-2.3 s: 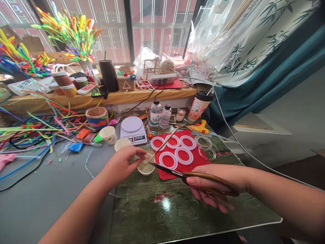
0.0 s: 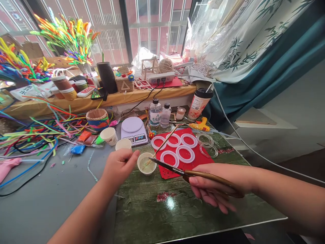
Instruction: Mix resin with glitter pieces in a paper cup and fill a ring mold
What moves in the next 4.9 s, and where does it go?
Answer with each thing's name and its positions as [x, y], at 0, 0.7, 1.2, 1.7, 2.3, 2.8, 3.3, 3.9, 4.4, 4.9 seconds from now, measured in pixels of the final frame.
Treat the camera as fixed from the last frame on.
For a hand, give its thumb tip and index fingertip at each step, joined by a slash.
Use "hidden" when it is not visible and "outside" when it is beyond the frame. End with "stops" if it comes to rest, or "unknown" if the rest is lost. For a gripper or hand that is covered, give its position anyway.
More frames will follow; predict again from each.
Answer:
large brown-handled scissors: [189, 176] [185, 186] [181, 193] [189, 203] [225, 177] [225, 173] [226, 170] [242, 172] [245, 174] [250, 178]
left hand: [140, 154]/[131, 165] [130, 148]/[138, 152] [154, 170]/[149, 161] [146, 158]/[146, 161] [130, 144]/[133, 137] [147, 159]/[147, 163] [147, 157]/[149, 158] [147, 158]/[146, 160] [142, 154]/[146, 153] [122, 142]/[141, 145]

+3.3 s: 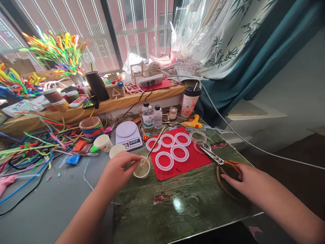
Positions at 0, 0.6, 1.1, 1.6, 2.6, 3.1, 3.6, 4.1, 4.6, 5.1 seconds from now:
large brown-handled scissors: [222, 165] [238, 165] [239, 167] [240, 171] stops
wooden stirring stick: [153, 147] [153, 147] [153, 147] [153, 147] [143, 158] [140, 156] [142, 151] [139, 154] stops
left hand: [139, 161]/[141, 162] [139, 162]/[138, 165] [134, 159]/[138, 157] [106, 150]/[129, 151] [149, 177]/[141, 159] [147, 180]/[146, 163] stops
right hand: [222, 172]/[228, 174] [237, 175]/[243, 175] unknown

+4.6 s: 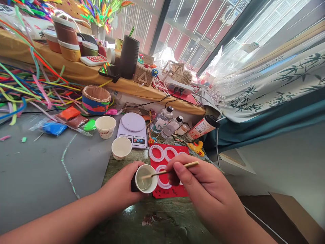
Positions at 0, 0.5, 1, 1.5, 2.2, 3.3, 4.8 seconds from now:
wooden stirring stick: [170, 170] [170, 169] [171, 169] [199, 183] [183, 182] [195, 190] [191, 191]
left hand: [146, 193]/[149, 174] [146, 192]/[149, 173] [147, 193]/[149, 173] [143, 188]/[147, 167] [144, 186]/[147, 167] [144, 185]/[147, 169] [145, 183]/[146, 166]
right hand: [176, 161]/[173, 181] [176, 158]/[173, 176] [174, 158]/[172, 176] [202, 185]/[188, 187] [186, 181]/[181, 199] [204, 186]/[189, 188] [193, 190]/[179, 192]

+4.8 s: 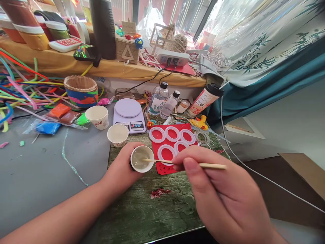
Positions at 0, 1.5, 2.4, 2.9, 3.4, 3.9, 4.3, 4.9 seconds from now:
wooden stirring stick: [183, 163] [201, 154] [179, 158] [188, 152] [190, 151] [190, 147] [192, 145] [198, 155]
right hand: [186, 162]/[170, 167] [232, 150]/[221, 155] [201, 150]/[191, 155] [216, 144]/[207, 150] [217, 141]/[209, 149] [219, 140]/[210, 145] [224, 139]/[214, 143] [220, 146]/[209, 151]

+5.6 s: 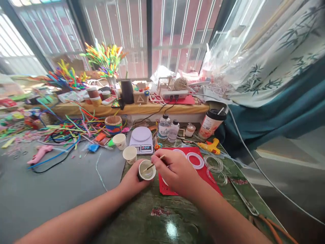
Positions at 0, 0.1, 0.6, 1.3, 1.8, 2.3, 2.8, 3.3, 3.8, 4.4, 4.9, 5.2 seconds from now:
paper cup of resin: [147, 171] [146, 168] [141, 170] [143, 169] [152, 161] [150, 162] stops
wooden stirring stick: [154, 163] [153, 162] [160, 164] [164, 157] [173, 146] [169, 149] [167, 151] [165, 151] [171, 148] [168, 153] stops
left hand: [152, 178]/[151, 163] [152, 178]/[150, 162] [153, 177]/[142, 164] [152, 175]/[143, 162] [156, 166]/[153, 153] [153, 167]/[152, 154] [151, 166]/[150, 154] [152, 167]/[149, 154] [151, 166]/[149, 153] [152, 166]/[149, 154] stops
right hand: [153, 157]/[155, 168] [153, 152]/[157, 165] [156, 154]/[161, 163] [163, 146]/[167, 155] [174, 140]/[172, 146] [169, 145]/[170, 157] [167, 146]/[168, 158] [164, 148]/[165, 159] [172, 143]/[172, 156] [169, 148]/[168, 160] stops

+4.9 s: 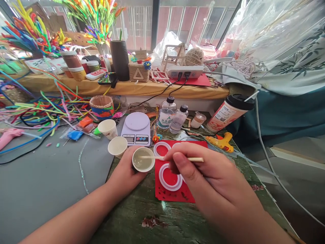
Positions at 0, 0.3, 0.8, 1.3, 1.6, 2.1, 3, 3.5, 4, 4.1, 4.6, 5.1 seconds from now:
wooden stirring stick: [171, 159] [172, 157] [171, 156] [169, 161] [171, 155] [168, 158] [171, 156] [178, 154] [168, 143] [171, 141] [198, 134] [220, 132]
right hand: [174, 154]/[174, 175] [172, 152]/[172, 174] [171, 149]/[172, 171] [173, 149]/[171, 170] [175, 149]/[172, 166] [173, 150]/[173, 171] [176, 148]/[171, 166] [183, 146]/[176, 160] [180, 126]/[180, 135] [185, 124]/[184, 133] [226, 117]/[226, 127] [247, 115]/[246, 126]

